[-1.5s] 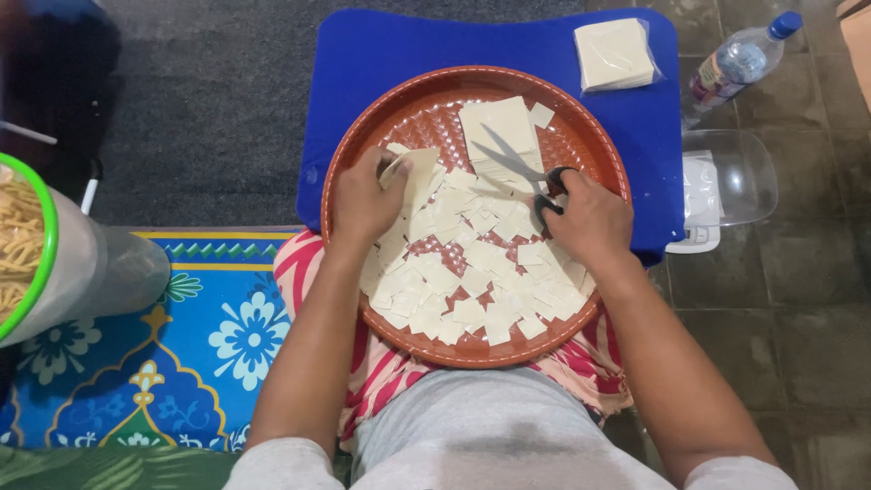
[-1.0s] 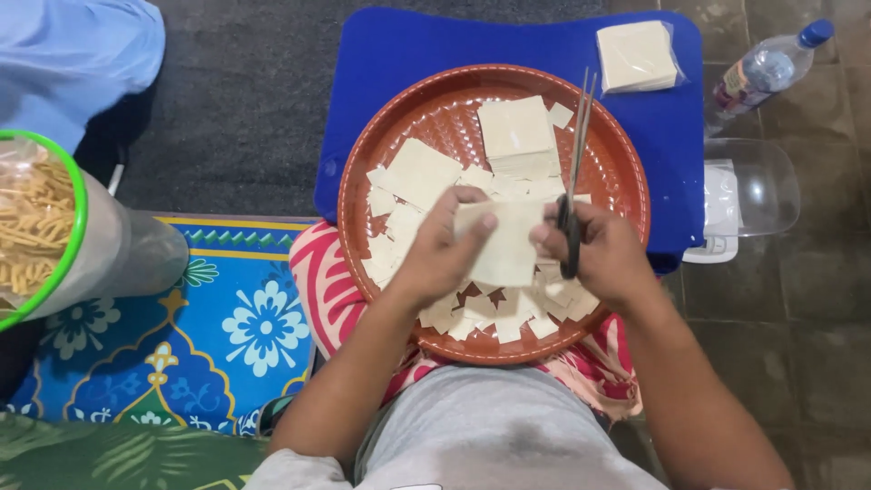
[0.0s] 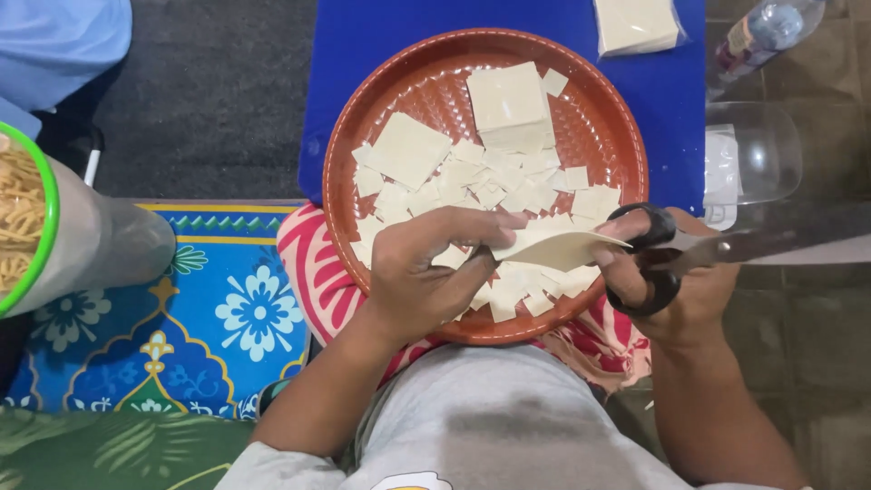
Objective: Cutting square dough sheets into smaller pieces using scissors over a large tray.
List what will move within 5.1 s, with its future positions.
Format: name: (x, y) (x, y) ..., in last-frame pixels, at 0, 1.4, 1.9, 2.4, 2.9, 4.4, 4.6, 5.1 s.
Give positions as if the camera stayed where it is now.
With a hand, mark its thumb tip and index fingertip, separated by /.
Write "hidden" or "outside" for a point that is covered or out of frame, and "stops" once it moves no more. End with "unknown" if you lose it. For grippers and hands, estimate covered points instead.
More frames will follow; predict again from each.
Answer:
black-handled scissors: (719, 249) (634, 261) (646, 228) (644, 209) (634, 191) (520, 253) (528, 247) (547, 240)
square dough sheet: (558, 248) (550, 241) (559, 242) (555, 255) (536, 241) (508, 171) (533, 187) (508, 182)
left hand: (491, 260)/(503, 238) (523, 259)/(549, 195) (529, 274)/(561, 212) (549, 303)/(558, 210) (523, 310)/(531, 187) (465, 194)/(489, 156) (488, 173)/(521, 144) (455, 170)/(501, 150)
right hand: (603, 261)/(619, 239) (534, 266)/(553, 249) (553, 268)/(570, 258) (568, 258)/(575, 247) (562, 251)/(557, 228) (491, 308)/(504, 305) (501, 294)/(512, 299) (514, 292)/(528, 292)

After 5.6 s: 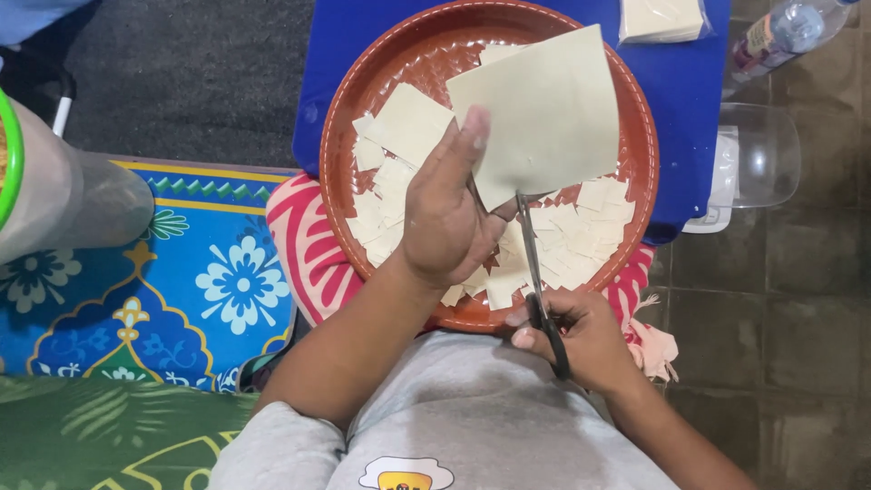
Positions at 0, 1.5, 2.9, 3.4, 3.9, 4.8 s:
black-handled scissors: (535, 279) (549, 277) (545, 274) (543, 269) (547, 266) (556, 258)
square dough sheet: (536, 117) (571, 140) (569, 152) (570, 152) (575, 167) (588, 178)
left hand: (457, 133)/(505, 113) (511, 141)/(557, 85) (479, 143)/(552, 90) (482, 142)/(548, 84) (505, 160)/(557, 84) (511, 172)/(570, 117)
right hand: (509, 342)/(514, 322) (517, 338)/(519, 311) (517, 333)/(520, 312) (507, 328)/(522, 320) (518, 327)/(521, 310) (517, 320)/(535, 318)

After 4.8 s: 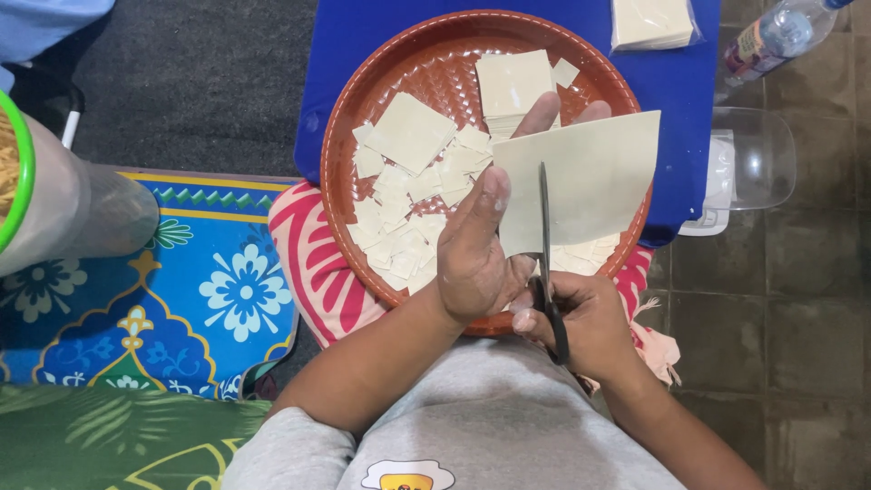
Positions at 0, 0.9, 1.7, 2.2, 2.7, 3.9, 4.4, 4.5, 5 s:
black-handled scissors: (547, 261) (554, 253) (535, 245) (521, 239) (535, 279) (549, 277) stops
square dough sheet: (574, 182) (586, 195) (558, 184) (524, 180) (483, 139) (516, 157) (512, 158) (513, 158) (519, 164)
left hand: (499, 177)/(556, 124) (520, 187)/(565, 111) (492, 175)/(532, 111) (455, 166)/(496, 121) (405, 122)/(454, 75) (498, 169)/(499, 85) (498, 174)/(493, 85) (497, 173)/(495, 86) (503, 179)/(504, 105)
right hand: (510, 323)/(528, 321) (520, 316)/(527, 307) (511, 299)/(520, 308) (511, 282)/(514, 302) (526, 344)/(522, 325) (526, 336)/(527, 320) (523, 336)/(525, 319) stops

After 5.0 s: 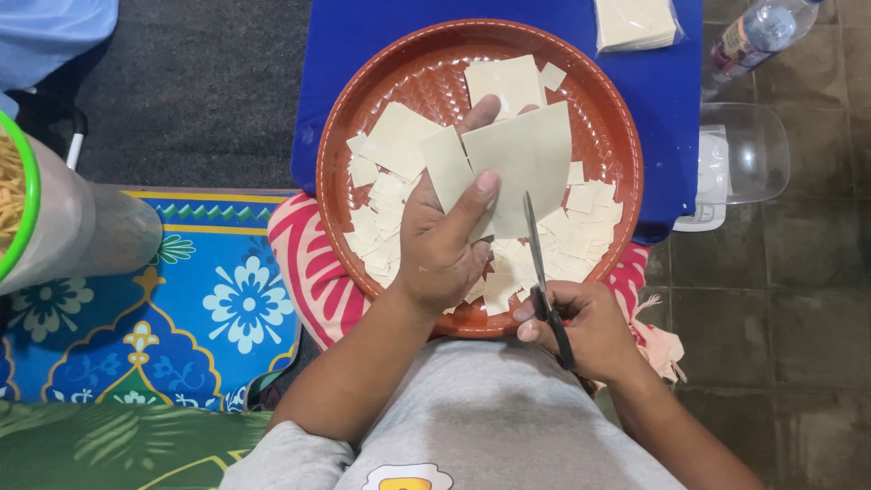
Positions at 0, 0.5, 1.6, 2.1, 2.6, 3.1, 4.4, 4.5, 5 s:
black-handled scissors: (540, 275) (542, 273) (545, 263) (543, 262) (549, 261) (555, 259) (527, 248) (564, 252) (614, 188)
square dough sheet: (504, 170) (506, 168) (515, 180) (516, 182) (525, 190) (531, 195) (489, 188) (489, 189) (520, 235)
left hand: (488, 186)/(487, 113) (493, 183)/(491, 107) (505, 192)/(514, 121) (506, 192)/(515, 121) (513, 203)/(528, 131) (518, 205)/(536, 142) (477, 177)/(478, 166) (484, 179)/(483, 170) (528, 223)/(532, 190)
right hand: (517, 336)/(521, 319) (517, 328)/(524, 320) (516, 321)/(522, 313) (517, 320)/(523, 315) (522, 319)/(522, 304) (526, 315)/(528, 302) (512, 303)/(529, 311) (533, 285)/(543, 289) (557, 218)/(573, 214)

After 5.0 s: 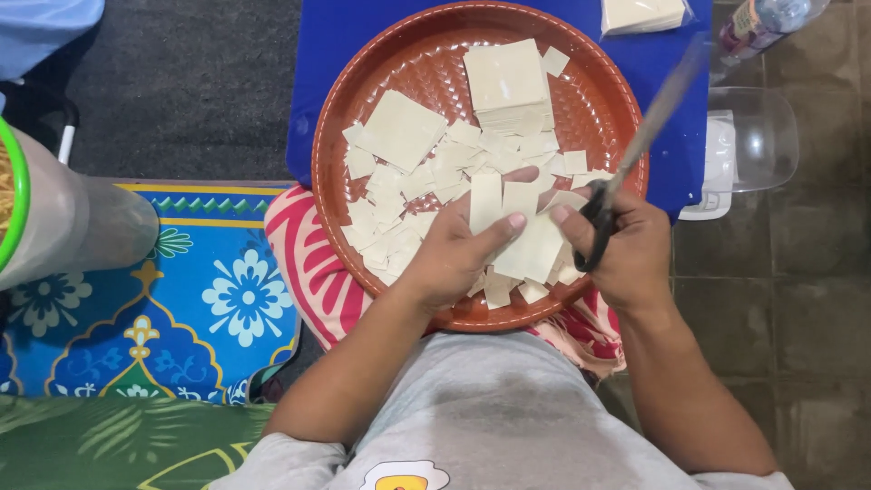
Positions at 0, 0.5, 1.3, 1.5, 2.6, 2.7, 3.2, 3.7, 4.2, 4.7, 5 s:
black-handled scissors: (616, 180) (727, 206) (562, 259) (547, 265) (535, 261) (533, 259) (544, 245) (548, 242) stops
square dough sheet: (520, 227) (537, 208) (473, 148) (472, 141) (491, 157) (487, 163) (496, 173) (500, 173) (505, 178) stops
left hand: (528, 215)/(532, 182) (533, 217)/(524, 210) (503, 163)/(503, 124) (490, 149)/(498, 123) (466, 154)/(483, 143) (499, 170)/(486, 153) (511, 170)/(494, 157) (515, 173)/(499, 159) (520, 180)/(505, 165) (529, 181)/(515, 163) (529, 184)/(514, 165)
right hand: (558, 211)/(574, 206) (619, 203)/(626, 205) (522, 316)/(515, 284) (512, 325)/(508, 291) (507, 311)/(507, 297) (506, 307)/(509, 294) (511, 298)/(518, 283) (511, 296)/(518, 282) (508, 299)/(517, 279) (513, 299)/(523, 284) (515, 297)/(525, 287)

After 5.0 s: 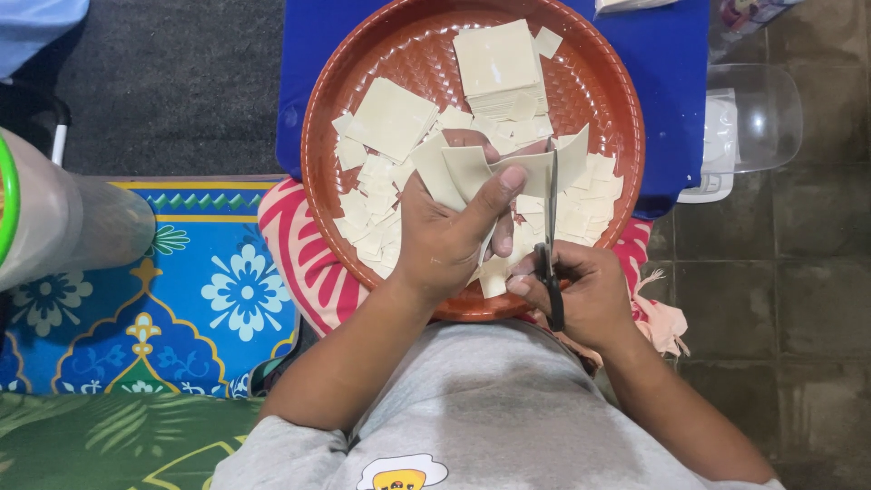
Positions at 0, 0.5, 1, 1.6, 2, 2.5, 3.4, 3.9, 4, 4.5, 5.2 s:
black-handled scissors: (550, 234) (606, 193) (636, 176) (651, 182) (557, 243) (561, 229) (615, 168) (603, 160) (582, 157) (626, 154) (542, 269)
square dough sheet: (495, 171) (500, 183) (510, 195) (502, 167) (481, 116) (508, 143) (503, 171) (501, 190) (502, 201) (506, 197) (475, 165)
left hand: (517, 170)/(501, 151) (524, 170)/(528, 157) (542, 192)/(552, 179) (526, 176)/(514, 160) (502, 135)/(501, 105) (526, 160)/(525, 130) (531, 165)/(534, 174) (500, 203)/(505, 150) (505, 214)/(513, 161) (498, 214)/(503, 203) (465, 195)/(475, 161)
right hand: (511, 287)/(522, 277) (537, 238)/(550, 226) (553, 212)/(568, 213) (575, 221)/(585, 216) (534, 307)/(531, 279) (530, 289)/(533, 275) (553, 217)/(559, 216) (556, 192)/(573, 177) (530, 200)/(546, 182) (557, 189)/(572, 184) (529, 336)/(518, 294)

